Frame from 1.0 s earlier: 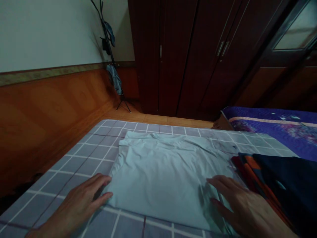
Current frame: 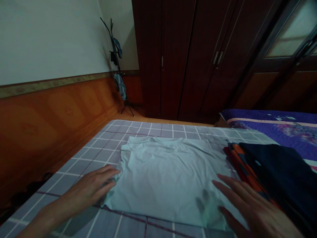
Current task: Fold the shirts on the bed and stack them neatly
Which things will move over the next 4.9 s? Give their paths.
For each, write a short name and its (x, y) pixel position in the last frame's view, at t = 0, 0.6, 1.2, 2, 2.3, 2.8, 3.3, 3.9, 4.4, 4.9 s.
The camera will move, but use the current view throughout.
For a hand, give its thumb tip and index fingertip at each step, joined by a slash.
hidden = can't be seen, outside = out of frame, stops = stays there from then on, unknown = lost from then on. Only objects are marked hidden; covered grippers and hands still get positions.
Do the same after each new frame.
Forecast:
light grey T-shirt: (167, 177) (167, 177) (181, 171) (183, 174) (183, 175) (183, 173) (179, 175) (180, 172) (187, 170) (188, 166)
left hand: (115, 184)/(124, 177) (134, 151)/(135, 143) (130, 141)/(128, 144) (149, 138)/(149, 137) (155, 137)/(154, 138) (160, 137)/(160, 134) (185, 141)/(186, 142) (216, 151)/(216, 151) (217, 150)/(214, 149) (206, 155)/(214, 156)
right hand: (215, 210)/(205, 185) (148, 193)/(147, 169) (148, 190)/(148, 170) unknown

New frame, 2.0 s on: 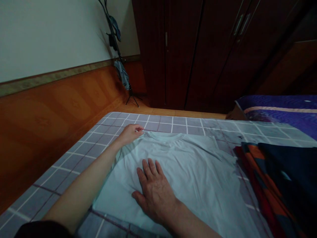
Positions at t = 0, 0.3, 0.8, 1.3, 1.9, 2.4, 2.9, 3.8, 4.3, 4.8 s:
light grey T-shirt: (176, 180) (177, 178) (176, 178) (174, 177) (178, 174) (186, 174) (186, 171) (184, 171) (178, 170) (164, 173)
left hand: (143, 132)/(143, 131) (151, 131)/(150, 132) (155, 131)/(156, 128) (186, 136)/(187, 137) (224, 151)/(224, 151) (224, 151)/(220, 149) (208, 158)/(220, 159) (223, 151)/(219, 153) (214, 158)/(209, 156) (218, 159)/(215, 158)

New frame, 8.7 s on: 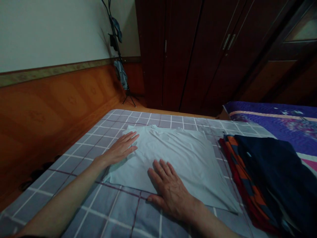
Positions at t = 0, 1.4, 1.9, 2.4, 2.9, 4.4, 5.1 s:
light grey T-shirt: (166, 162) (161, 160) (160, 160) (159, 162) (159, 162) (149, 159) (135, 154)
left hand: (136, 148)/(139, 137) (107, 178)/(103, 177) (107, 172)/(102, 175) (132, 171)/(138, 153) (130, 169)/(137, 154) (116, 139)/(119, 137) (118, 140)/(121, 136)
right hand: (148, 199)/(149, 170) (170, 164)/(175, 151) (171, 165)/(174, 151) (159, 153)/(164, 141) (206, 164)/(211, 152) unknown

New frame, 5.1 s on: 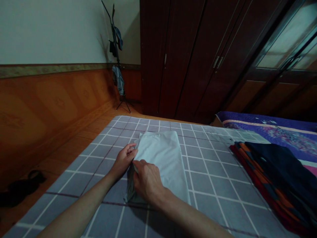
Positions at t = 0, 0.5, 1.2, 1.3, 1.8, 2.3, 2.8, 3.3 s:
left hand: (138, 149)/(137, 145) (144, 146)/(141, 138) (137, 141)/(139, 133) (138, 141)/(140, 133) (156, 148)/(156, 138) (179, 153)/(179, 141) (166, 141)/(164, 131) (138, 148)/(134, 138)
right hand: (138, 174)/(134, 170) (135, 199)/(129, 187) (126, 205)/(130, 202) (125, 208)/(130, 205) (149, 228)/(155, 190) (162, 214)/(158, 195) (162, 209)/(159, 195) (163, 209)/(159, 197)

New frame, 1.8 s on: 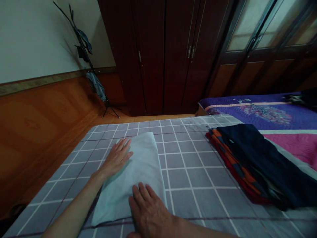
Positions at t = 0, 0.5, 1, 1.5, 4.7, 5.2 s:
light grey T-shirt: (134, 175) (134, 175) (134, 175) (133, 175) (244, 175) (244, 173)
left hand: (133, 153)/(133, 142) (157, 151)/(158, 139) (144, 142)/(143, 132) (116, 156)/(112, 146) (251, 135)/(248, 131) (250, 135)/(247, 129)
right hand: outside/(131, 198) (138, 222)/(134, 203) (138, 216)/(134, 203) (140, 215)/(135, 204) unknown

